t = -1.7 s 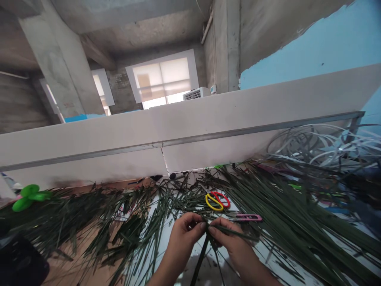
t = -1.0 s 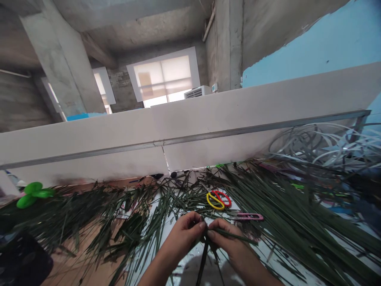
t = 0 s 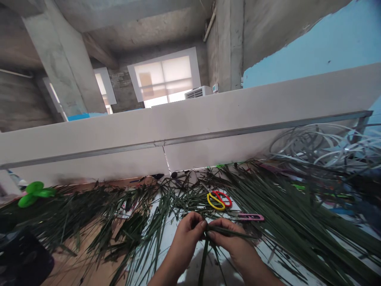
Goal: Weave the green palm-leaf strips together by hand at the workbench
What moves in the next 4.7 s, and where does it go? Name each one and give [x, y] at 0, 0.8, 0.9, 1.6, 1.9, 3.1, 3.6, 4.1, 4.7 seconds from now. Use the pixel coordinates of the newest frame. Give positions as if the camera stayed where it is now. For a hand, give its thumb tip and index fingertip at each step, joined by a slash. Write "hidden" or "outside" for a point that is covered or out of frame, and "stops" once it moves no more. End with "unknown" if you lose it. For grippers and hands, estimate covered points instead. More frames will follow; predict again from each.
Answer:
left hand: [207, 222]/[202, 227] [206, 230]/[204, 228] [206, 229]/[204, 228] [213, 233]/[207, 227] [214, 234]/[206, 227] [209, 227]/[202, 226] [209, 231]/[204, 228] [211, 230]/[203, 226] [213, 237]/[206, 228]
right hand: [208, 231]/[207, 230] [208, 231]/[208, 230] [208, 232]/[208, 231] [212, 225]/[213, 228] [213, 224]/[213, 227] [210, 224]/[210, 231] [209, 228]/[210, 231] [209, 226]/[210, 230] [211, 225]/[212, 229]

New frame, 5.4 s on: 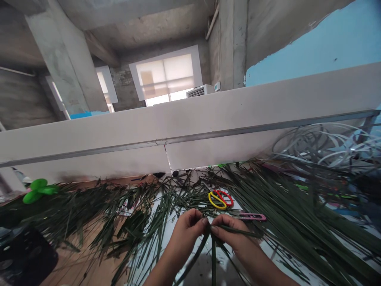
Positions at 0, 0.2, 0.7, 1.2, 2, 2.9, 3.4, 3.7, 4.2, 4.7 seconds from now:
left hand: [210, 219]/[204, 225] [211, 219]/[204, 228] [224, 239]/[218, 239] [208, 227]/[212, 230] [201, 220]/[205, 222] [203, 226]/[211, 226] [201, 227]/[206, 230] [204, 227]/[210, 229] stops
right hand: [210, 226]/[212, 231] [210, 229]/[211, 236] [216, 217]/[217, 216] [215, 220]/[215, 221] [212, 227]/[213, 233] [212, 230]/[214, 235] [211, 231]/[212, 237] [212, 229]/[213, 233] [213, 226]/[212, 224] [213, 225]/[210, 222]

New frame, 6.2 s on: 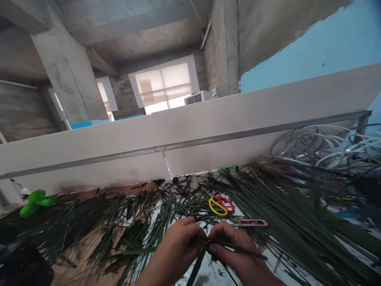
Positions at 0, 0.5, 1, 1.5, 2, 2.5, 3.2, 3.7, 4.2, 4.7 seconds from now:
green palm-leaf strip weaving: [208, 242] [208, 241] [208, 240] [211, 235] [211, 234] [214, 224] [210, 233] stops
left hand: [200, 240]/[207, 247] [201, 241]/[209, 247] [202, 241]/[209, 245] [204, 237]/[207, 242] [206, 236]/[209, 239] [188, 221]/[191, 227] [209, 227]/[212, 223] [210, 232]/[205, 218] [208, 233]/[202, 229] [204, 235]/[206, 231]
right hand: [209, 245]/[211, 246] [211, 242]/[210, 244] [210, 240]/[209, 243] [212, 235]/[211, 234] [213, 235]/[210, 235] [218, 222]/[218, 223] [211, 235]/[212, 239] [214, 237]/[213, 243] [212, 237]/[213, 242] [214, 236]/[216, 239]

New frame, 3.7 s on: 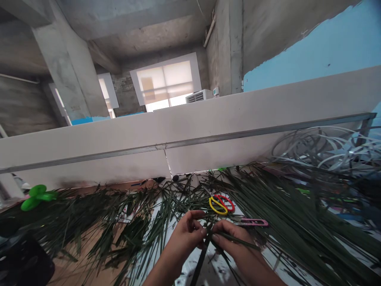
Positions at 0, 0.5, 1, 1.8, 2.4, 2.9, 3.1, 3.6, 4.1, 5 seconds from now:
green palm-leaf strip weaving: [210, 232] [210, 232] [212, 231] [213, 228] [214, 221] [214, 224] [213, 225] stops
left hand: [211, 230]/[205, 216] [209, 230]/[202, 227] [204, 233]/[206, 228] [206, 231]/[210, 232] [200, 230]/[209, 223] [205, 232]/[208, 231] [209, 230]/[211, 237] [210, 236]/[210, 238] [211, 230]/[209, 233] [209, 230]/[209, 233]
right hand: [214, 235]/[214, 241] [212, 235]/[213, 240] [215, 234]/[216, 237] [216, 231]/[217, 235] [218, 224]/[218, 225] [217, 223]/[216, 224] [216, 224]/[215, 226] [215, 227]/[215, 229] [214, 228]/[213, 226] [214, 229]/[212, 226]

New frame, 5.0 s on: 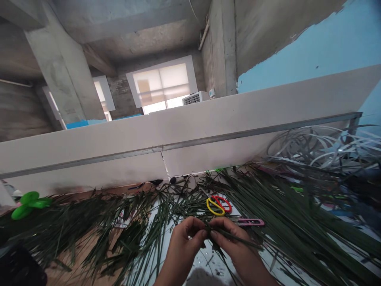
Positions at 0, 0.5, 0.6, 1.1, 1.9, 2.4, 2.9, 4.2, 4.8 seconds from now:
left hand: [206, 232]/[206, 235] [206, 231]/[206, 236] [206, 232]/[206, 236] [204, 239]/[203, 240] [204, 233]/[203, 239] [207, 232]/[203, 237] [209, 241]/[207, 238] [204, 238]/[203, 238] [210, 234]/[209, 237]
right hand: [210, 231]/[209, 229] [211, 229]/[211, 232] [211, 228]/[210, 231] [211, 228]/[211, 232] [208, 232]/[209, 237] [208, 233]/[210, 240] [211, 228]/[213, 234] [213, 226]/[214, 231] [213, 226]/[213, 230]

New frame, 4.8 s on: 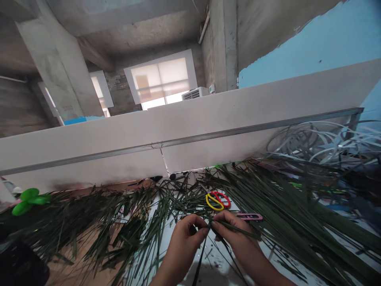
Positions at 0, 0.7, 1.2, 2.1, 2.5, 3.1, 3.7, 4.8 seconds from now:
left hand: [209, 229]/[208, 232] [204, 230]/[207, 232] [202, 230]/[203, 232] [201, 230]/[204, 235] [202, 221]/[200, 228] [210, 234]/[203, 236] [185, 209]/[179, 192] [203, 224]/[205, 225]
right hand: [212, 221]/[212, 225] [211, 228]/[209, 234] [210, 230]/[208, 237] [207, 229]/[208, 235] [212, 222]/[212, 229] [212, 225]/[212, 232] [216, 215]/[217, 219] [211, 223]/[214, 229]

